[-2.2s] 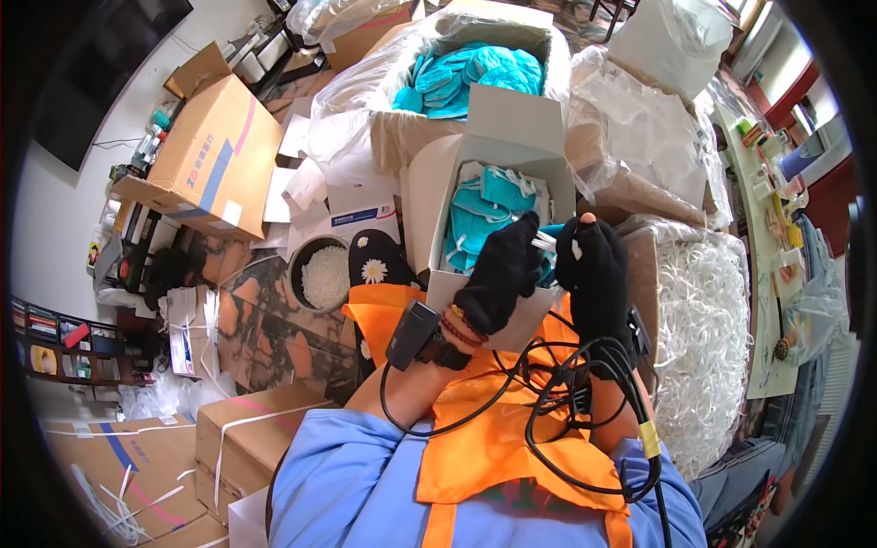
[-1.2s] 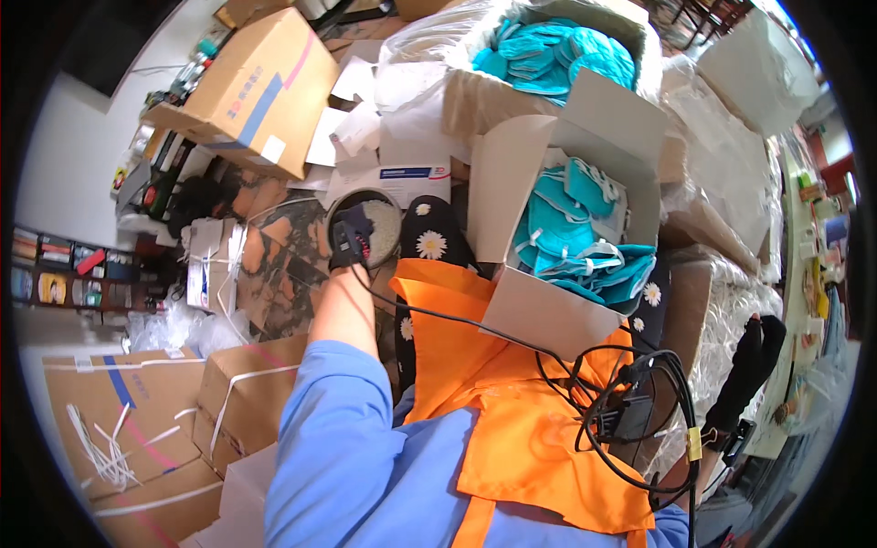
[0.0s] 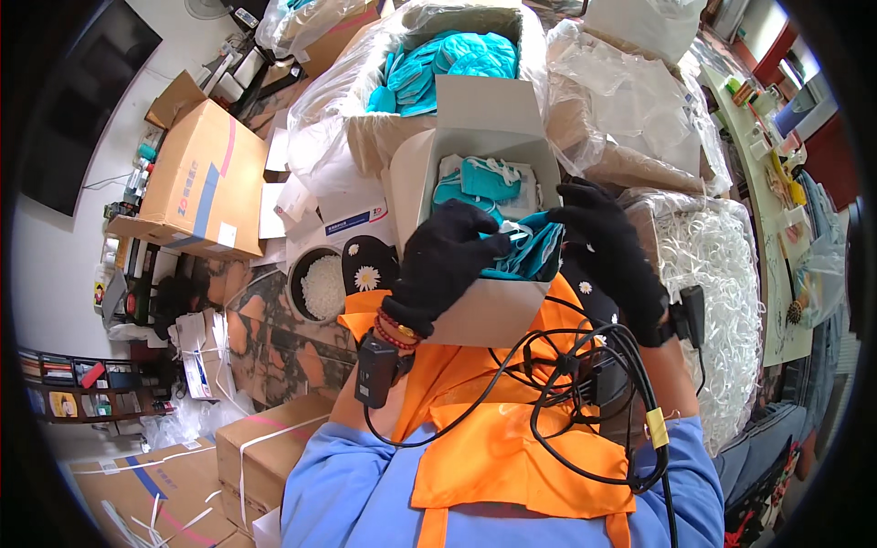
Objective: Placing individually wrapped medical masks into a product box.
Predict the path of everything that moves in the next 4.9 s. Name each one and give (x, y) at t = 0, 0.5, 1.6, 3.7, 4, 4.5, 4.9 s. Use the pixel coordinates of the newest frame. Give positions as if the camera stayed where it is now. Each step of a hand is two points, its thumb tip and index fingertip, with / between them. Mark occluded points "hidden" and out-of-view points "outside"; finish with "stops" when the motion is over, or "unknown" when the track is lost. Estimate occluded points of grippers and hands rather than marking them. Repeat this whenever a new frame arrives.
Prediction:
stack of teal masks: (532, 247) (536, 217) (459, 171) (455, 140) (474, 155) (478, 171) (496, 187)
left hand: (507, 247)/(493, 229) (535, 235)/(518, 200) (444, 191)/(443, 187) (432, 153)/(456, 149) (453, 159)/(454, 158) (483, 197)/(477, 199) (502, 219)/(498, 215)
right hand: (574, 242)/(563, 217) (562, 189)/(557, 180) (610, 175)/(611, 164) (550, 185)/(541, 141) (487, 228)/(483, 233) (497, 217)/(502, 247) (535, 209)/(536, 181)

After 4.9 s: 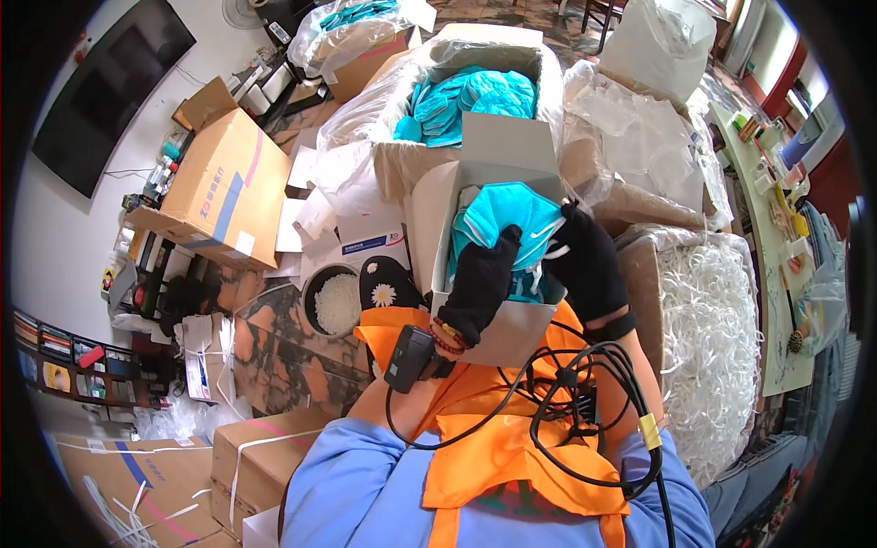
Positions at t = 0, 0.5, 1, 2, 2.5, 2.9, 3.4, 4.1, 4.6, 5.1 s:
stack of teal masks: (510, 218) (488, 200) (531, 191) (500, 201) (517, 230) (496, 224) (447, 93) hidden hidden hidden
bunch of white elastic straps: hidden hidden hidden (512, 248) (551, 261) (665, 197) (564, 237) (566, 215) (568, 222) (597, 242)
left hand: (514, 247)/(510, 244) (487, 217)/(499, 214) (494, 218)/(465, 202) (493, 203)/(489, 208) (508, 247)/(507, 239) (492, 271)/(491, 235) (477, 85)/(489, 84) (568, 236)/(579, 243) (565, 254)/(574, 263) (561, 290)/(558, 305)
right hand: (544, 238)/(545, 214) (675, 194)/(669, 193) (542, 228)/(550, 212) (503, 256)/(496, 270) (536, 262)/(541, 238) (657, 199)/(662, 190) (591, 203)/(577, 214) (613, 178)/(586, 174) (613, 178)/(584, 181) (640, 182)/(615, 177)

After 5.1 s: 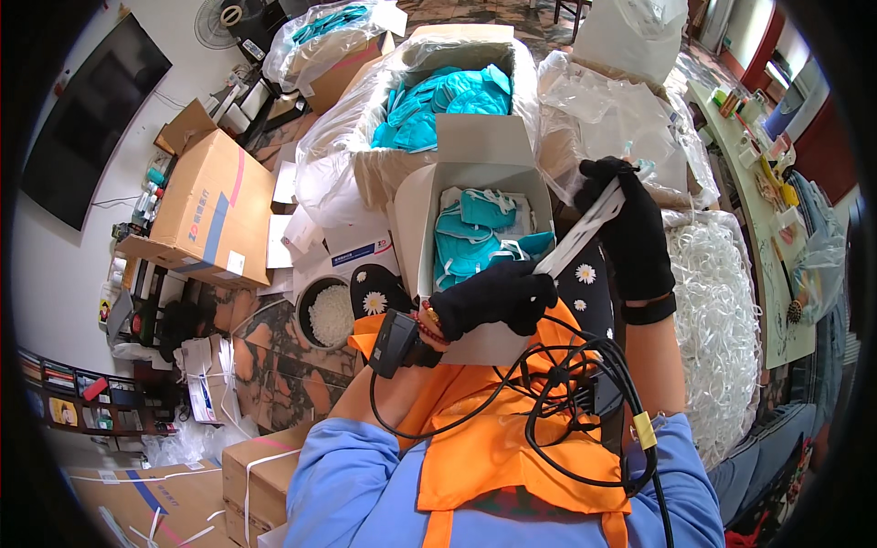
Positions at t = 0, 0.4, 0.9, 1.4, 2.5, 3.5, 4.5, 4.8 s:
bunch of white elastic straps: (581, 233) (548, 284) (614, 310) (628, 224) (511, 255) (515, 256) hidden hidden
left hand: (549, 284)/(548, 299) (537, 287)/(525, 307) (455, 304)/(438, 321) (316, 269)/(343, 270) (460, 242)/(474, 235) (502, 279)/(497, 268) (337, 264)/(333, 267) (484, 243)/(471, 208)
right hand: (620, 168)/(594, 166) (537, 302)/(539, 294) (651, 294)/(644, 305) (630, 226)/(613, 244) (518, 259)/(514, 267) (509, 271)/(504, 270) (735, 294)/(743, 258) (738, 287)/(743, 261)

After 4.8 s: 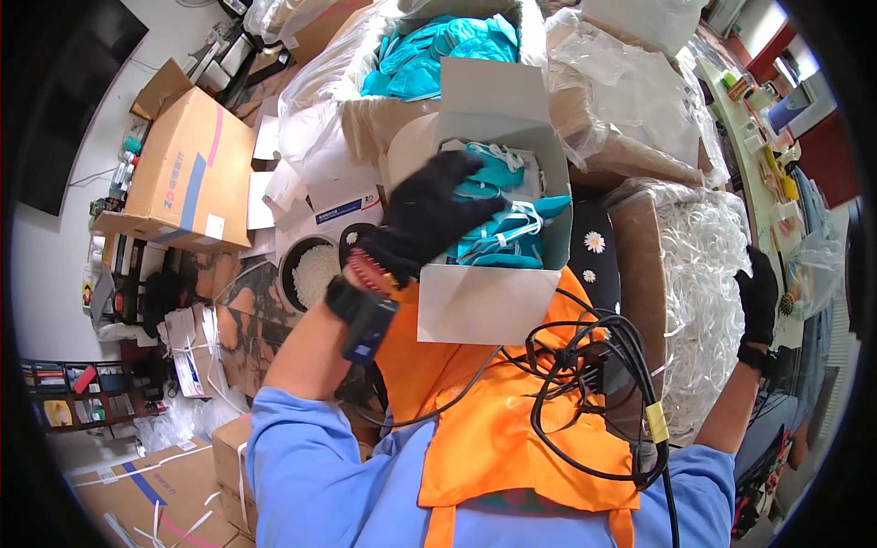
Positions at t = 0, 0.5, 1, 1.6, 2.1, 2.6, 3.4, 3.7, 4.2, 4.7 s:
teal folded mask with white straps: (510, 227) (502, 167) (482, 155) (546, 164) (505, 164) (495, 183) (532, 209) (547, 206) (556, 241) (563, 217)
teal folded mask with white straps: hidden hidden hidden (438, 163) (483, 174) (485, 191) hidden hidden hidden hidden
left hand: (492, 206)/(477, 165) (500, 173)/(492, 152) (459, 152)/(471, 148) (418, 146)/(407, 150) (461, 161)/(468, 162) (479, 181)/(493, 167) (484, 170)/(484, 158) (468, 172)/(434, 127) (527, 222)/(520, 207) (524, 225)/(511, 221)
right hand: (744, 275)/(751, 249) (688, 224)/(694, 205) (518, 209)/(515, 197) (578, 184)/(581, 167) (507, 220)/(506, 214) (534, 209)/(557, 158) (551, 202)/(563, 183) (564, 198)/(563, 173) (555, 196)/(552, 189) (563, 166)/(554, 185)

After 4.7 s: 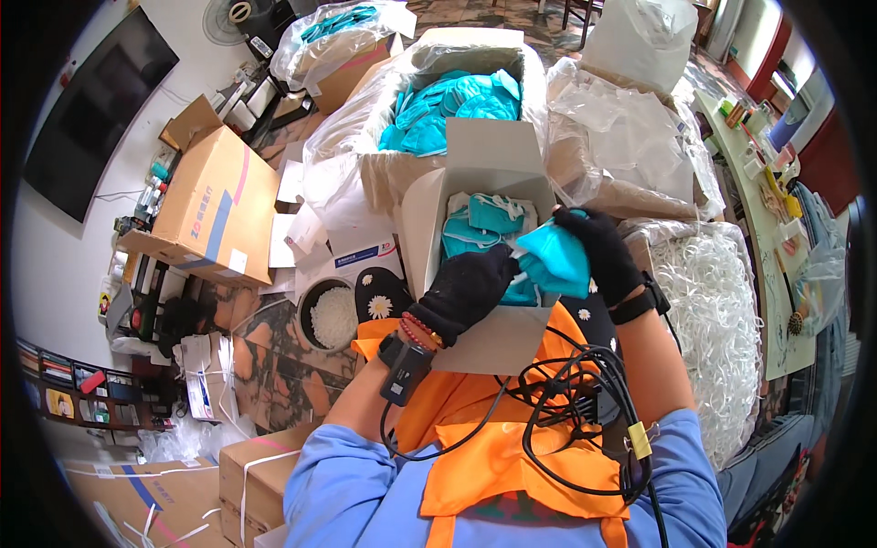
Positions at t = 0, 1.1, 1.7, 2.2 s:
teal folded mask with white straps: (555, 259) (562, 246) (587, 233) (545, 259)
left hand: (519, 267)/(508, 265) (535, 276)/(542, 266) (565, 332)/(554, 340) (541, 246)/(546, 238)
right hand: (554, 213)/(548, 231) (565, 203)/(556, 212) (591, 192)/(598, 205) (531, 216)/(534, 217)

